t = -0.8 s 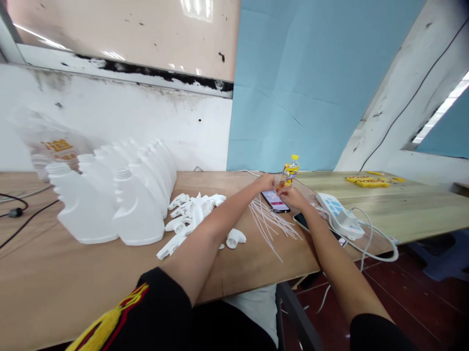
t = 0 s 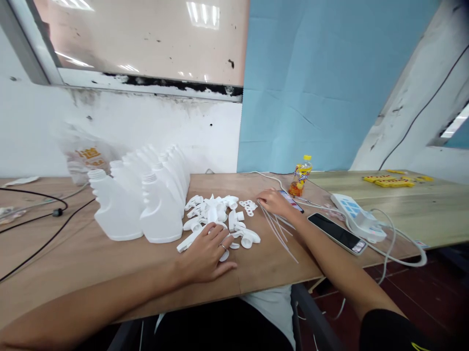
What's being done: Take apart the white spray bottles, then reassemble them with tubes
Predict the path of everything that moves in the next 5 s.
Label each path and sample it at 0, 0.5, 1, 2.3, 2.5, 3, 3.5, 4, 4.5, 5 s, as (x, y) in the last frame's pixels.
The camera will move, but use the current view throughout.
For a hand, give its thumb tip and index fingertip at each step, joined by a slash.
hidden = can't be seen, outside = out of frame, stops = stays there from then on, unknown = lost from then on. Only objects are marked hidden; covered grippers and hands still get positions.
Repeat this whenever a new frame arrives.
white trigger spray head: (249, 237) (249, 237) (249, 237) (241, 262) (235, 265) (233, 257) (230, 254) (232, 256) (233, 255) (235, 254)
left hand: (237, 264)/(235, 242) (239, 250)/(237, 238) (236, 260)/(234, 218) (234, 268)/(243, 256) (228, 265)/(239, 257) (230, 263)/(238, 248) (230, 257)/(236, 250) (233, 265)/(239, 252) (233, 260)/(236, 250) (232, 262)/(234, 252)
right hand: (261, 198)/(256, 201) (253, 209)/(247, 211) (249, 230)/(237, 200) (249, 205)/(249, 208) (252, 201)/(251, 204) (256, 197)/(255, 200) (241, 259)/(229, 258) (237, 265)/(234, 254) (236, 259)/(233, 251) (298, 217)/(308, 205)

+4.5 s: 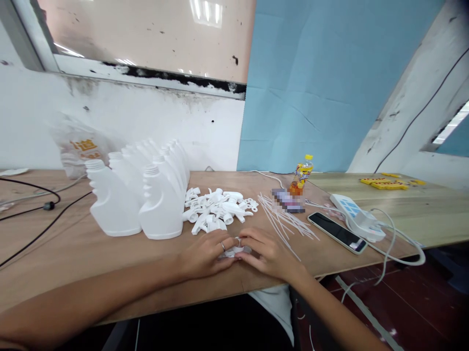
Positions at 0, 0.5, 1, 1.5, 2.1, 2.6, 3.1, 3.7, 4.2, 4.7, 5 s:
thin translucent dip tube: hidden hidden hidden hidden hidden hidden hidden (236, 194) (249, 193) (242, 194) (262, 199)
right hand: (239, 256)/(236, 248) (299, 216)/(310, 204) (288, 218)/(295, 216) (283, 226)/(285, 231) (307, 215)/(321, 212) (280, 225)/(285, 228) (286, 217)/(285, 222) (238, 233)/(236, 233) (243, 235)/(238, 236) (241, 237)/(241, 242) (240, 235)/(245, 242)

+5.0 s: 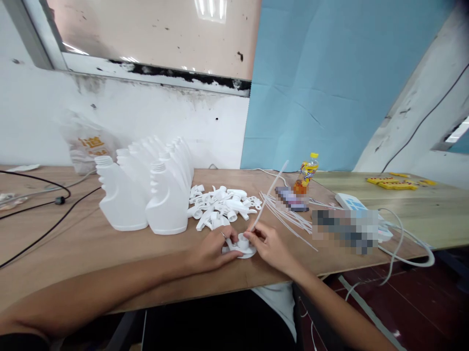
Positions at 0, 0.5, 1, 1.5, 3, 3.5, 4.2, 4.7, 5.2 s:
white plastic bottle: (166, 202) (166, 202) (166, 202) (166, 202) (185, 210) (195, 235) (197, 244) stops
white trigger spray head: (241, 247) (243, 248) (242, 248) (240, 248) (381, 201) (334, 200) (260, 229) stops
thin translucent dip tube: (267, 197) (265, 192) (270, 195) (245, 196) (311, 202) (278, 213) hidden hidden hidden
left hand: (241, 254)/(235, 244) (244, 258)/(235, 249) (244, 258)/(235, 249) (244, 257)/(235, 250) (187, 228)/(187, 197) (197, 251)/(216, 219) (215, 255)/(218, 226) (215, 258)/(219, 227) (216, 259)/(221, 228)
right hand: (245, 232)/(249, 240) (246, 233)/(250, 241) (247, 236)/(250, 244) (243, 238)/(251, 247) (367, 205)/(361, 205) (321, 209)/(313, 203) (248, 238)/(250, 223) stops

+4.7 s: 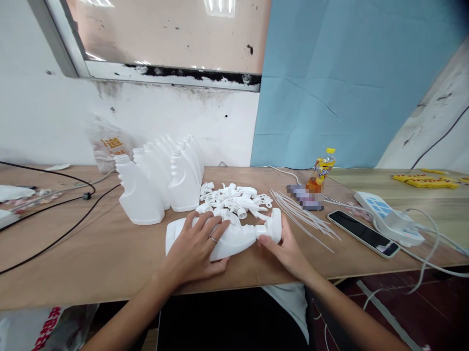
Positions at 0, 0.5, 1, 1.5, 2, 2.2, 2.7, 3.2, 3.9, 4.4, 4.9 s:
white plastic bottle: (209, 240) (210, 240) (210, 241) (195, 245) (193, 246) (195, 244) (231, 238) (262, 184) (276, 163) (271, 160) (270, 159)
white trigger spray head: (272, 227) (273, 229) (276, 228) (262, 240) (262, 242) (264, 240) (288, 194) (320, 137) (285, 136) (278, 135) (277, 133)
white trigger spray head: (234, 226) (234, 226) (234, 226) (234, 226) (234, 226) (234, 226) (234, 226) (234, 226) (234, 230) (237, 238) (238, 247)
left hand: (225, 253)/(229, 223) (226, 255)/(231, 224) (224, 254)/(233, 226) (239, 249)/(245, 229) (241, 252)/(243, 233) (242, 255)/(248, 223) (219, 254)/(223, 233) (236, 262)/(246, 238) (232, 255)/(234, 236) (236, 260)/(238, 242) (234, 260)/(241, 248)
right hand: (260, 234)/(266, 220) (258, 235)/(262, 221) (256, 239)/(268, 246) (244, 253)/(243, 241) (242, 258)/(241, 247) (244, 255)/(244, 243) (283, 215)/(275, 218) (262, 198)/(266, 179) (275, 172)/(280, 169) (273, 181)/(273, 173) (273, 181)/(272, 181)

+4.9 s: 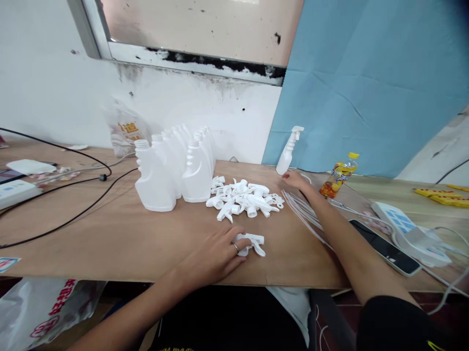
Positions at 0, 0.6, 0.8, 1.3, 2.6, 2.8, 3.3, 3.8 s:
small white gasket ring: hidden hidden hidden (294, 200) (246, 237) (247, 237) hidden hidden
left hand: (243, 256)/(251, 245) (238, 250)/(251, 234) (238, 249)/(249, 229) (239, 252)/(245, 230) (242, 256)/(249, 247) (242, 255)/(247, 247) (242, 255)/(252, 241) (241, 254)/(245, 244)
right hand: (285, 181)/(284, 181) (282, 204)/(280, 204) (280, 206)/(278, 206) (281, 201)/(276, 202) (250, 255)/(246, 244) (250, 254)/(248, 247) (250, 256)/(246, 247) (300, 220)/(299, 217)

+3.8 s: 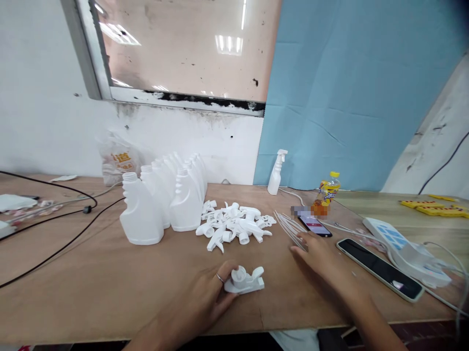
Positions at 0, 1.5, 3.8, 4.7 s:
white plastic bottle: (141, 214) (141, 214) hidden (209, 240)
white trigger spray head: (245, 281) (242, 286) (325, 223) (307, 231)
thin translucent dip tube: hidden (261, 215) (257, 204) (274, 235)
right hand: (295, 244)/(294, 241) (253, 242)/(248, 258) (332, 219)/(334, 214) (315, 227)/(311, 219)

